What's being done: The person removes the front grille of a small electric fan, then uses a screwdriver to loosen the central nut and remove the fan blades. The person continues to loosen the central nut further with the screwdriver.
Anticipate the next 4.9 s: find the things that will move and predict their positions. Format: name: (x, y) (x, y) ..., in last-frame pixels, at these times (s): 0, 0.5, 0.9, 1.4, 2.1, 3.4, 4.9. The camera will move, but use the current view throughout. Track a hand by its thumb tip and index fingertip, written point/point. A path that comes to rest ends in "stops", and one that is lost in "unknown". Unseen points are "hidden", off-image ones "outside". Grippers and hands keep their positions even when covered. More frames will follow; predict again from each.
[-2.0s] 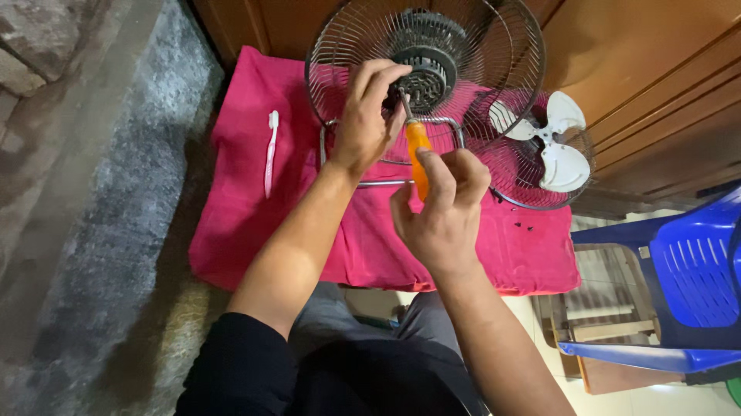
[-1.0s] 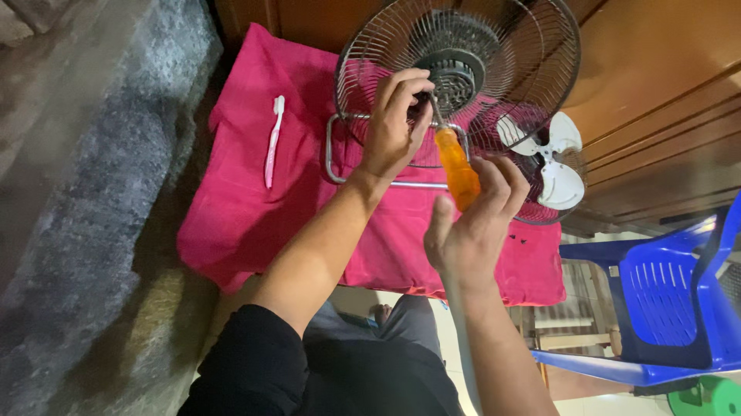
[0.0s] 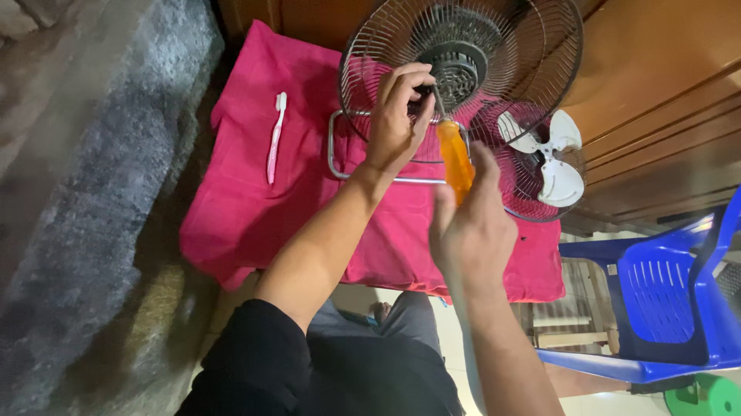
orange-handled screwdriver: (450, 143) (452, 140) (459, 145) (459, 140) (566, 257) (512, 164) (576, 231)
left hand: (431, 96)/(431, 79) (432, 97)/(433, 75) (432, 99)/(434, 79) (430, 97)/(434, 81) (438, 98)/(432, 85) (432, 89)/(416, 83) (511, 175)/(516, 168)
right hand: (438, 183)/(476, 147) (459, 174)/(490, 135) (450, 176)/(505, 135) (465, 168)/(504, 129) (573, 291)/(597, 280) (549, 191)/(508, 191) (559, 246)/(558, 240)

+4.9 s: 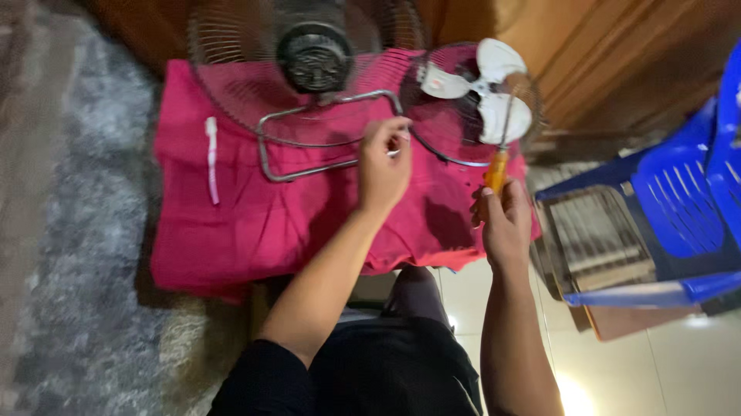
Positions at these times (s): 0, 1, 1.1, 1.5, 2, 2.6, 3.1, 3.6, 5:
orange-handled screwdriver: (498, 165) (322, 158) (324, 157) (326, 152) (320, 145) (322, 138) (302, 140) (320, 144) (296, 135)
left hand: (404, 133)/(406, 124) (264, 67)/(333, 83) (265, 65)/(334, 80) (265, 62)/(332, 76) (270, 61)/(329, 73) (275, 61)/(329, 71) (270, 58)/(325, 68) (273, 56)/(331, 72) (298, 89)/(324, 88)
right hand: (486, 186)/(485, 180) (339, 171)/(316, 177) (342, 169)/(317, 174) (348, 163)/(322, 170) (345, 152)/(315, 154) (340, 143)/(322, 159) (323, 157)/(331, 138) (344, 162)/(341, 148) (304, 170)/(297, 132)

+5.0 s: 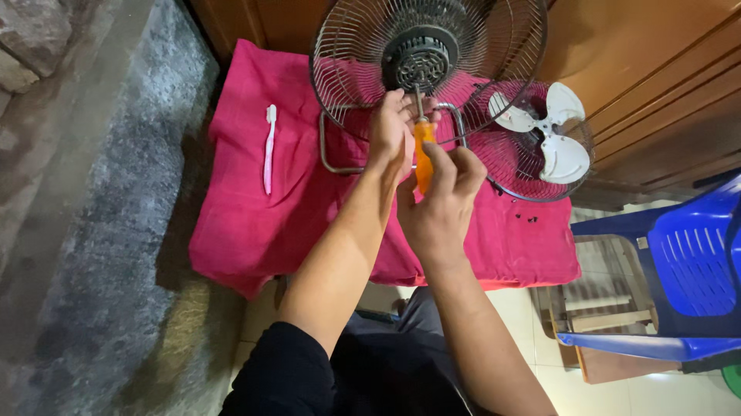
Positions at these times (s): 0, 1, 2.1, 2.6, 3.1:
orange-handled screwdriver: (424, 141) (438, 131) (423, 151) (426, 147) (426, 145)
left hand: (399, 91)/(424, 97) (416, 89)/(425, 92) stops
right hand: (414, 176)/(435, 139) (440, 158)/(459, 126) (416, 178)/(438, 162) (417, 173)/(448, 151) (417, 173)/(444, 146)

